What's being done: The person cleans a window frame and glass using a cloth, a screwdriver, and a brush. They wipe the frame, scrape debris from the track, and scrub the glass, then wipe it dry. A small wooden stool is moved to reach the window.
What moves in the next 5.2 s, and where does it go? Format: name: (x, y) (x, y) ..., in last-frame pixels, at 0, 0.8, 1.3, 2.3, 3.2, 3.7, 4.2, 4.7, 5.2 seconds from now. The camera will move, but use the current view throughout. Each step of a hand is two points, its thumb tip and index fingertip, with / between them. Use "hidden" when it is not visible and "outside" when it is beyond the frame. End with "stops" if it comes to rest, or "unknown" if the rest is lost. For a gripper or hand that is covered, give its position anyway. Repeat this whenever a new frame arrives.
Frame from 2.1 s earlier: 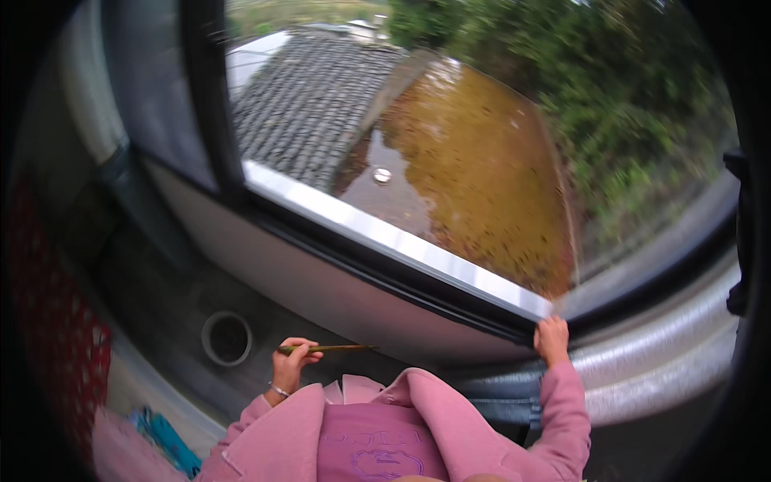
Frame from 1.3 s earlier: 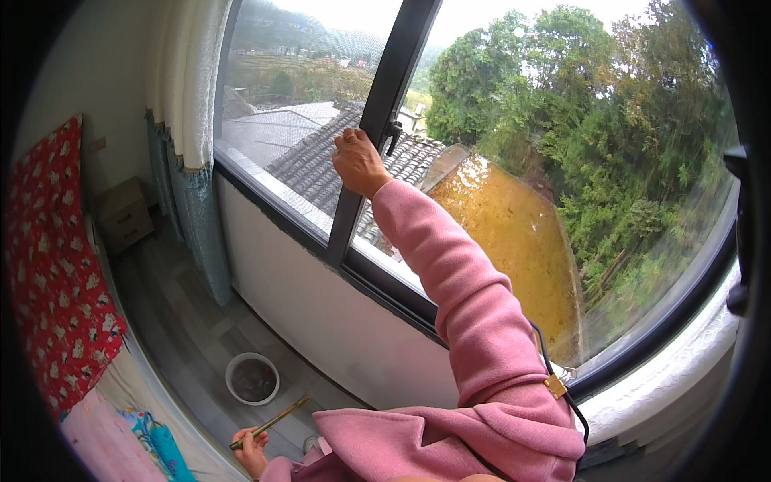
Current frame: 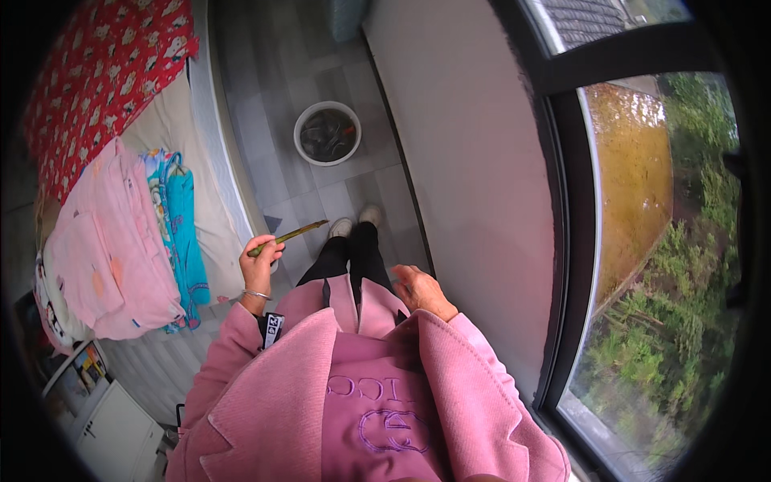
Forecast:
thin green-handled brush: (287, 236) (287, 189) (295, 133) (322, 127) stops
gray cleaning cloth: (324, 135) (324, 135) (324, 135) (319, 150) (311, 143) (309, 145) (302, 131) (309, 116) (317, 100)
left hand: (270, 240)/(271, 237) (267, 198)/(267, 193) (286, 137)/(285, 131) (312, 149)/(313, 149) (301, 139)/(313, 139) (300, 147)/(313, 146) (287, 137)/(300, 137) (287, 119)/(302, 123) (303, 99)/(319, 107)
right hand: (398, 285)/(395, 269) (369, 183)/(367, 172) (340, 169)/(340, 159) (325, 154)/(322, 148) (305, 143)/(311, 124) (306, 132)/(308, 126) (303, 110)/(308, 109) (295, 99)/(301, 102) (310, 99)/(338, 83)

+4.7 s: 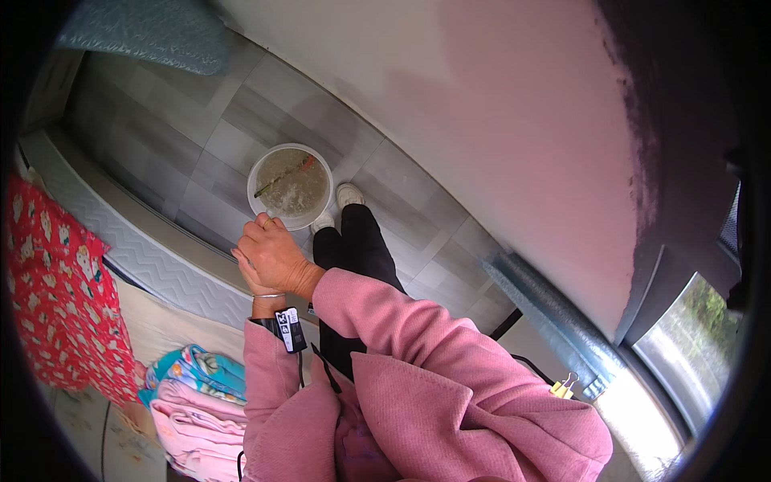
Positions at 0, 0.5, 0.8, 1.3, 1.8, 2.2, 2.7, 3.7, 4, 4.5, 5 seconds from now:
gray cleaning cloth: (268, 248) (260, 236) (267, 262) (602, 416) (622, 252) (622, 273) (621, 318) (719, 249) (689, 188) (647, 284) (623, 329)
left hand: (246, 244)/(262, 228) (243, 228)/(267, 216) (244, 244)/(245, 246) unknown
right hand: (239, 256)/(247, 250) (256, 258)/(265, 204) (305, 282)/(303, 273) (623, 360)/(642, 355) (599, 235)/(629, 201) (616, 276)/(632, 260) (611, 324)/(622, 317) unknown

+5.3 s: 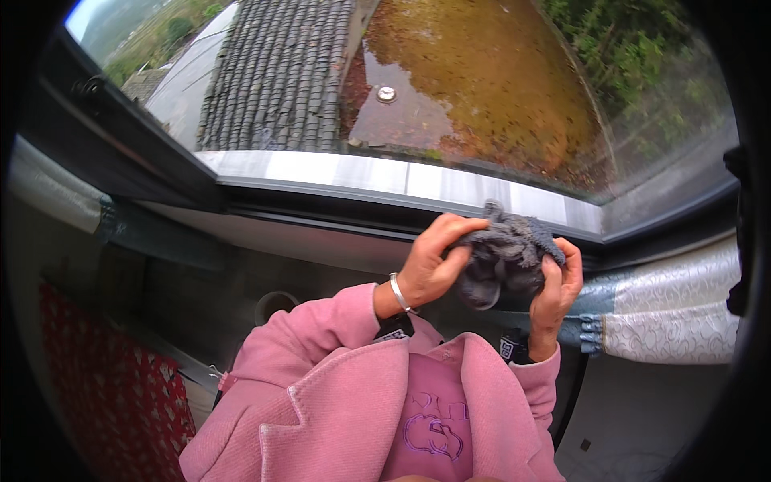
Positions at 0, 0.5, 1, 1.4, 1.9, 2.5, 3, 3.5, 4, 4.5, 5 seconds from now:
gray cleaning cloth: (504, 255) (246, 187) (248, 191) (296, 201) (497, 223) (581, 264) (526, 182) (470, 124) (486, 77) outside hidden
left hand: (461, 248)/(482, 223) (258, 194)/(227, 179) (251, 201)/(228, 180) (286, 207)/(268, 185) (457, 226)/(475, 207) (576, 240)/(593, 236) (461, 158)/(442, 72) (396, 43)/outside (394, 35)/outside unknown
right hand: (546, 257)/(551, 242) (271, 208)/(256, 187) (284, 220)/(269, 195) (341, 227)/(337, 200) (545, 246)/(553, 225) (581, 285)/(587, 277) (619, 261)/(627, 235) (602, 157)/(615, 139) (603, 91)/(646, 83) unknown

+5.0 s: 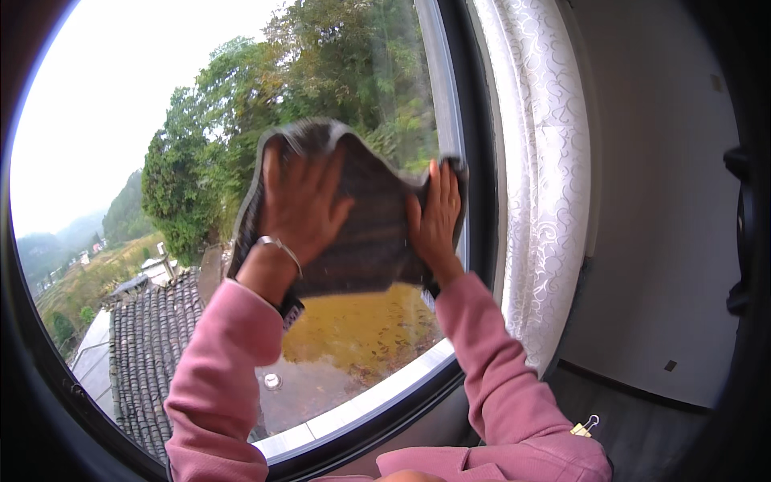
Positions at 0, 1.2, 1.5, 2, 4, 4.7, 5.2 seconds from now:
gray cleaning cloth: (355, 217) (148, 95) (339, 86) (392, 302) (258, 445) (176, 409) (169, 395)
left hand: (348, 198)/(338, 145) (110, 121)/(84, 104) (307, 65)/(287, 24) (375, 297)/(381, 258) (258, 462)/(228, 460) (201, 414)/(159, 418) (209, 416)/(165, 404)
right hand: (409, 199)/(437, 165) (170, 37)/outside (388, 47)/(411, 22) (437, 275)/(454, 245) (266, 456)/(239, 450) (152, 418)/(133, 413) (151, 400)/(126, 397)

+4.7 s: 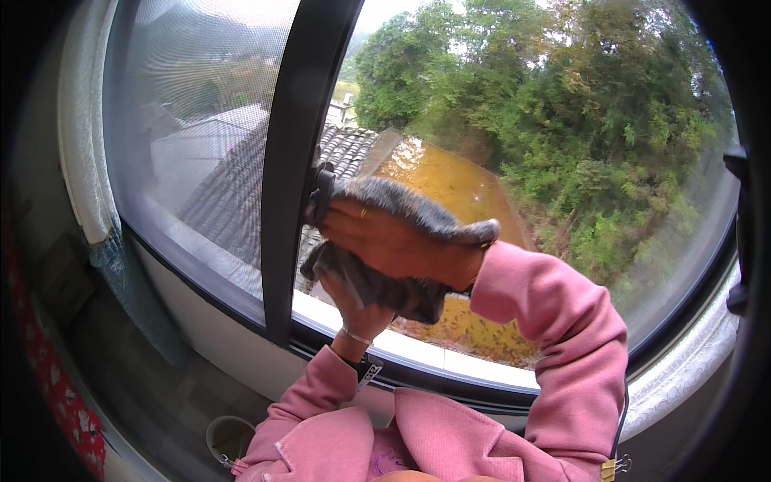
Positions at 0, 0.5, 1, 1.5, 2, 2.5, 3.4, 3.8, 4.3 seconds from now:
gray cleaning cloth: (392, 259) (408, 246) (432, 211) (421, 266) (429, 226) (473, 33) (537, 156) outside (626, 38)
left hand: (404, 279)/(351, 248) (411, 288)/(382, 246) (442, 271)/(427, 225) (425, 310)/(416, 273) (439, 284)/(425, 240) (484, 129)/(448, 88) (476, 258)/(470, 196) (488, 33)/outside (615, 65)/(618, 15)
right hand: (357, 247)/(333, 225) (388, 236)/(353, 208) (394, 200)/(360, 178) (405, 268)/(363, 237) (410, 199)/(371, 161) outside (530, 70)/(529, 7) outside unknown

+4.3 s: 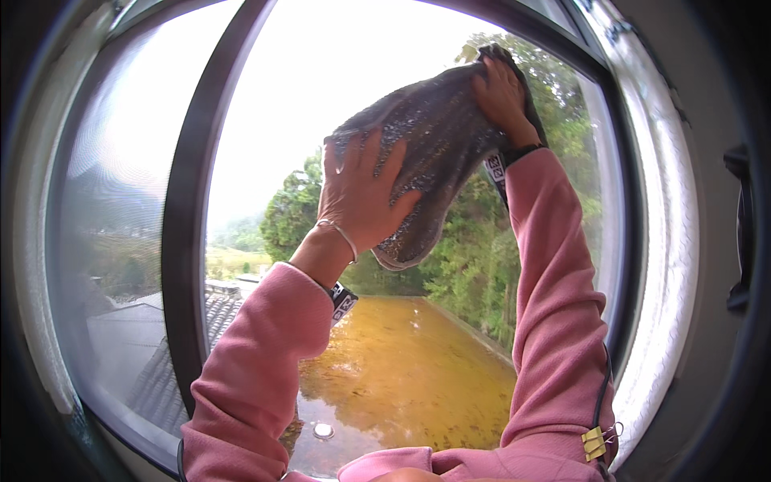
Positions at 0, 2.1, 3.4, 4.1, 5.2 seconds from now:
gray cleaning cloth: (428, 145) (526, 366) outside outside outside
left hand: (411, 190)/(398, 138) (494, 360)/(512, 324) outside outside outside
right hand: (473, 76)/(487, 55) (598, 276)/(606, 252) outside outside outside

